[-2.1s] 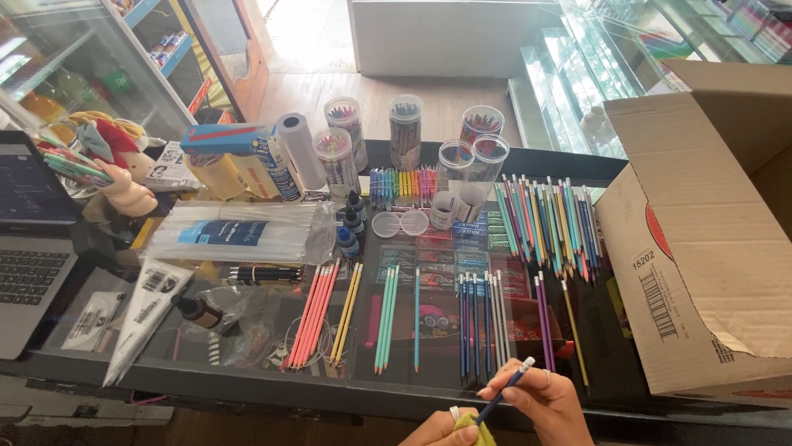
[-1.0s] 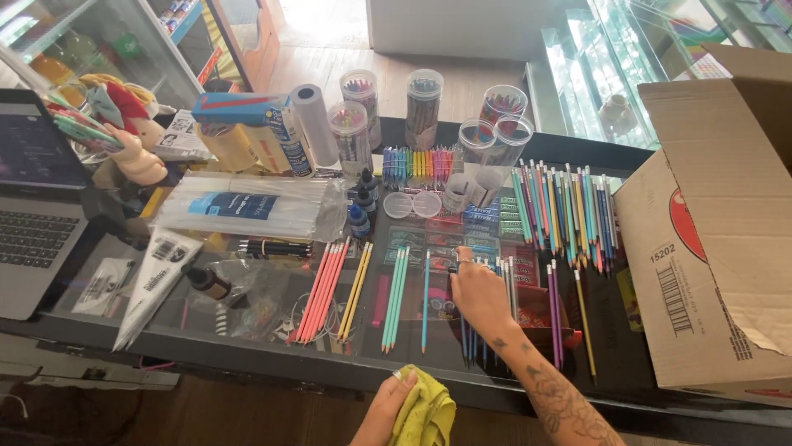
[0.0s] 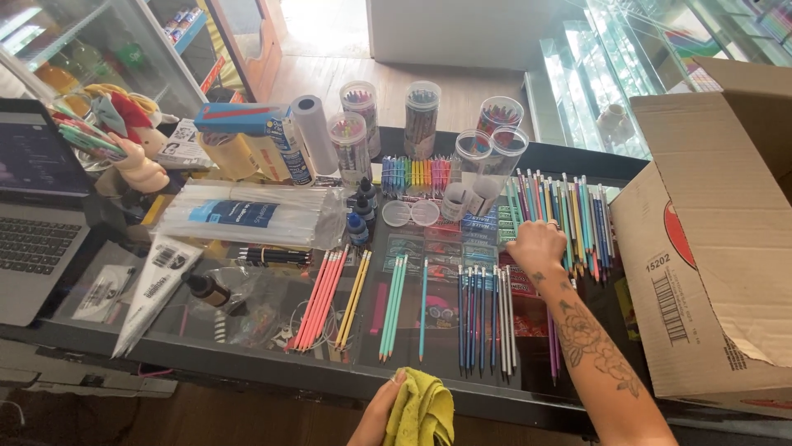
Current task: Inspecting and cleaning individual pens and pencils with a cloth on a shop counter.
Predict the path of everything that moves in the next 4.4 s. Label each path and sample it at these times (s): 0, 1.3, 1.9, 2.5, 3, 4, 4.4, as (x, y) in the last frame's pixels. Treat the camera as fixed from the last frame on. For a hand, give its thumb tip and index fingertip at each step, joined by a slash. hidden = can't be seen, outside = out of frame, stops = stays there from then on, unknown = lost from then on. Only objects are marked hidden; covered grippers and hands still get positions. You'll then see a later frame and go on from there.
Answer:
yellow cleaning cloth: (421, 409) (439, 399) (461, 428) (425, 438) (398, 422) (409, 391) (410, 390)
mint green pencil: (514, 211) (412, 353) (472, 344) (374, 302) (381, 306) stops
mint green pencil: (523, 202) (523, 202) (523, 202) (523, 202) (523, 202) (518, 214) (513, 240)
left hand: (403, 366)/(427, 380) (416, 361)/(431, 361) (459, 407)/(466, 407) (421, 406)/(436, 414) (387, 383)/(401, 397) (367, 369)/(379, 382) (364, 371)/(387, 369)

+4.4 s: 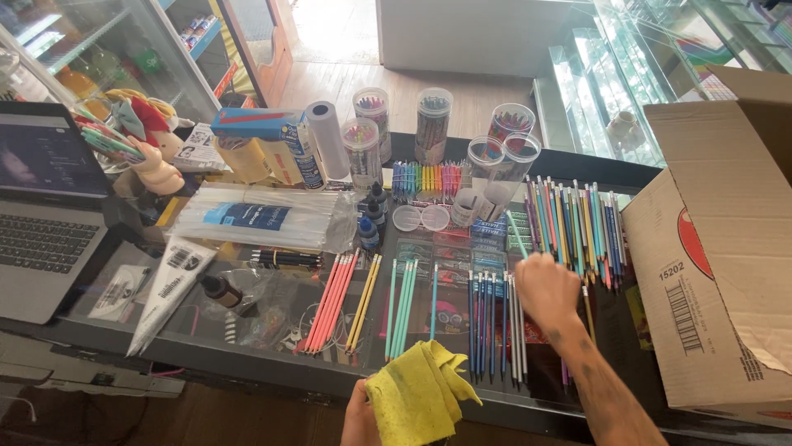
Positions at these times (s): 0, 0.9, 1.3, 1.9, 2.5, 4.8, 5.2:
yellow cleaning cloth: (418, 394) (470, 406) (456, 430) (438, 422) (425, 445) hidden (453, 391)
mint green pencil: (522, 245) (436, 362) (454, 381) (439, 333) (421, 308) (403, 307) (403, 307)
purple pencil: hidden hidden hidden hidden hidden (555, 351) (448, 385)
left hand: (372, 374)/(395, 372) (443, 374)/(456, 390) (454, 393)/(460, 411) (430, 380)/(443, 402) (420, 413)/(439, 427) unknown
right hand: (526, 263)/(532, 285) (413, 414)/(423, 413) (469, 365)/(466, 324) (449, 294)/(446, 273) (422, 266)/(425, 255) (585, 391)/(577, 366) (449, 403)/(448, 390)

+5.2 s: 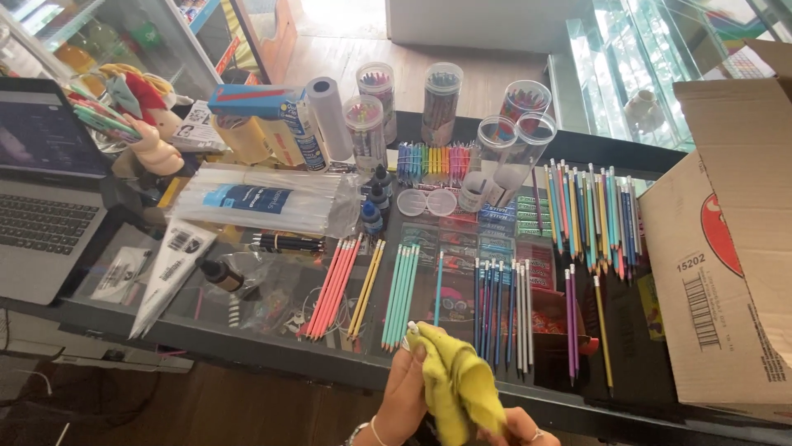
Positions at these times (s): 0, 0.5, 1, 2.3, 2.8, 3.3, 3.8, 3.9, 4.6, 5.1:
yellow cleaning cloth: (459, 380) (480, 427) outside (451, 419) (440, 403) (434, 380) (430, 360) (444, 347) (470, 403) (484, 432)
purple pencil: (455, 378) (484, 384) (533, 417) (592, 325) (577, 320) stops
purple pencil: (537, 202) (537, 202) (537, 202) (537, 202) (537, 202) (536, 194) (540, 286) (496, 327) (458, 360) (507, 384)
left hand: (423, 345)/(445, 335) (479, 394)/(479, 404) (514, 426)/(525, 431) (453, 391)/(460, 409) (429, 368)/(446, 380) unknown
right hand: (455, 391)/(454, 378) (528, 399)/(501, 371) (522, 408)/(501, 408) (576, 286)/(587, 300) (553, 299)/(575, 288) (529, 218)/(546, 212) (538, 293)/(541, 310) (510, 355)/(513, 367) (471, 425)/(461, 417) (503, 373)/(479, 371)

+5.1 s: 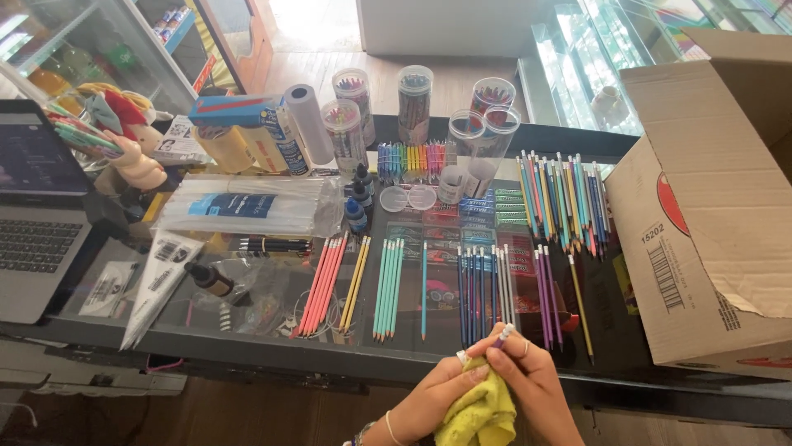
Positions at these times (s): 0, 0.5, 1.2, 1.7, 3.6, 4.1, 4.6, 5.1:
yellow cleaning cloth: (478, 406) (477, 395) (469, 416) (412, 395) hidden (433, 334) (447, 380) (461, 399)
purple pencil: (494, 351) (533, 336) (535, 353) (585, 312) (558, 301) stops
light blue pencil: hidden hidden hidden hidden (542, 216) (444, 366) (445, 332) (485, 345)
left hand: (485, 369)/(495, 376) (501, 357)/(481, 383) (486, 382)/(468, 403) (420, 427)/(413, 360) unknown
right hand: (491, 348)/(469, 350) (548, 318)/(555, 336) (526, 350)/(511, 354) (571, 288)/(574, 283) (542, 247)/(548, 255) unknown

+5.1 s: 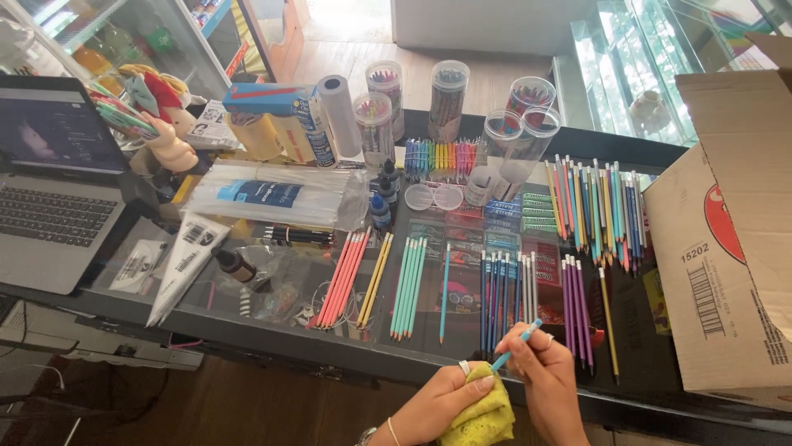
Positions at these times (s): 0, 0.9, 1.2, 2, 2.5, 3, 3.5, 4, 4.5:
yellow cleaning cloth: (480, 409) (441, 404) (391, 382) (399, 390) (401, 377) (408, 374) (421, 369) (468, 351) (461, 358)
light blue pencil: (507, 356) (584, 297) (462, 315) (446, 290) (458, 288) stops
dark blue pencil: hidden hidden hidden (642, 210) (642, 210) (641, 208) (647, 213) (480, 343) (459, 360)
left hand: (494, 377)/(492, 395) (442, 379)/(455, 397) (387, 356)/(402, 357) (395, 360)/(410, 370) (392, 349)/(414, 349) (394, 348)/(415, 341) (409, 342)/(444, 346) (434, 333)/(472, 327) (428, 324)/(452, 318)
right hand: (511, 336)/(498, 352) (615, 257)/(598, 270) (473, 272)/(480, 288) (445, 256)/(462, 235) (610, 244)/(620, 239) (629, 240)/(645, 243) (635, 239)/(642, 250) (494, 388)/(496, 390) (459, 409)/(450, 398)

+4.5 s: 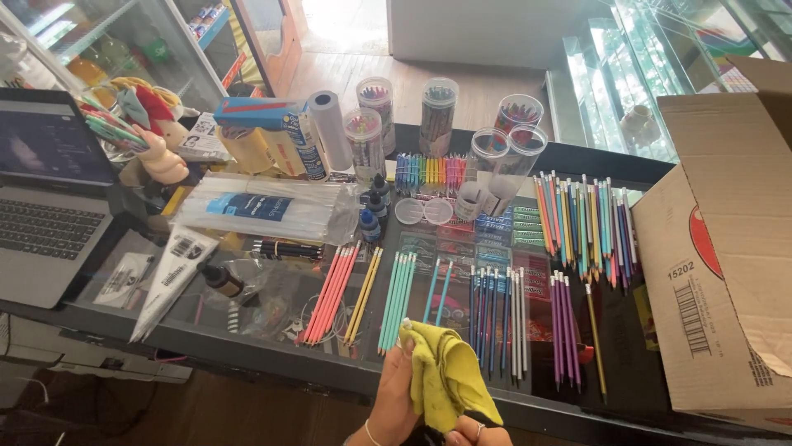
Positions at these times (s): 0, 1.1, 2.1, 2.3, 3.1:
yellow cleaning cloth: (445, 375) (476, 431) (410, 406) (408, 403) (419, 408)
dark blue pencil: (443, 378) (495, 365) (472, 315) stops
left hand: (413, 341)/(437, 334) (481, 404)/(481, 423) (400, 367)/(421, 378) (396, 362)/(417, 371) (409, 367)/(424, 376)
right hand: (445, 428)/(437, 416) (494, 347)/(494, 360) (456, 292)/(477, 261) (456, 340)/(455, 307) (448, 374)/(467, 328)

